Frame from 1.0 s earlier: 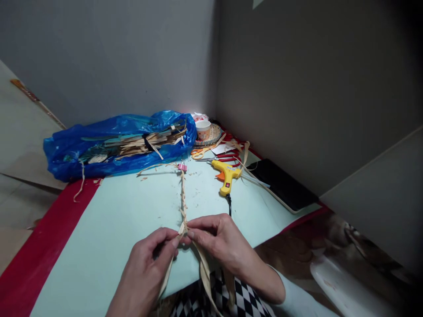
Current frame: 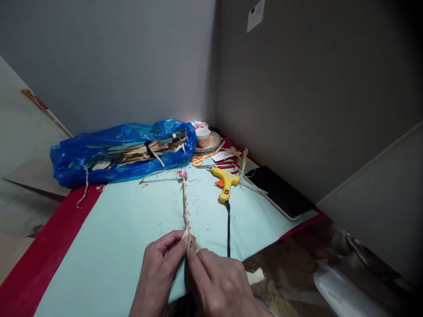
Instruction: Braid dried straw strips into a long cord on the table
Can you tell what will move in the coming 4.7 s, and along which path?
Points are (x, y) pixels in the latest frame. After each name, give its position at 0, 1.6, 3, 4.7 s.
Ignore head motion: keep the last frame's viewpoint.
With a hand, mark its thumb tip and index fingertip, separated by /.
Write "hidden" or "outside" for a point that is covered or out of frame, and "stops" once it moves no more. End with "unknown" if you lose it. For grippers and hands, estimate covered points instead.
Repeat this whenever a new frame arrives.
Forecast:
right hand: (215, 263)/(205, 248) (207, 237)/(203, 259) (215, 254)/(211, 256) (214, 235)/(207, 251)

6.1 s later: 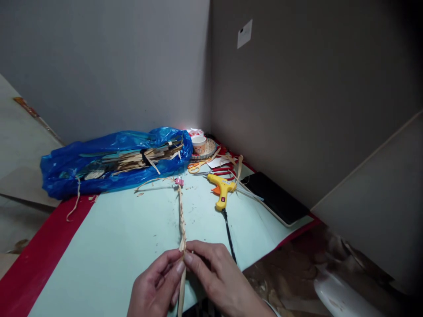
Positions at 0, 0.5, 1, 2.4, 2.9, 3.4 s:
right hand: (204, 253)/(198, 269) (203, 255)/(198, 280) (210, 254)/(205, 285) (215, 268)/(207, 259) (209, 262)/(205, 276) (209, 258)/(200, 272)

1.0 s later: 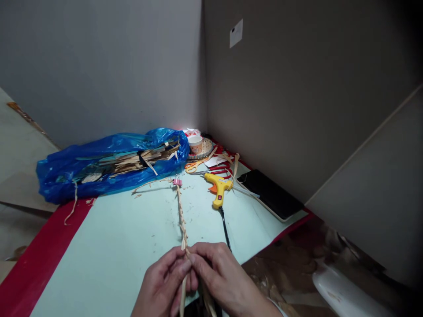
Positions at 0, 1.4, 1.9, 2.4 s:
left hand: (213, 253)/(217, 253) (210, 260)/(211, 260) unknown
right hand: (207, 251)/(204, 282) (212, 264)/(204, 256) (206, 259)/(203, 273) (207, 255)/(198, 270)

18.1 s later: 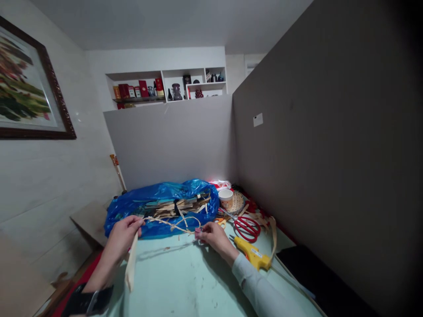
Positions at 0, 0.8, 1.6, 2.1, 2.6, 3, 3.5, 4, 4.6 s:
braided straw cord: (162, 222) (192, 152) (208, 223) (209, 222) (195, 225) (193, 227) (193, 229) (196, 229) (197, 227)
right hand: (216, 233)/(219, 232) (220, 236)/(224, 232) (221, 238)/(223, 235) (224, 239)/(222, 235) (226, 235)/(227, 242) (225, 254)/(221, 260) stops

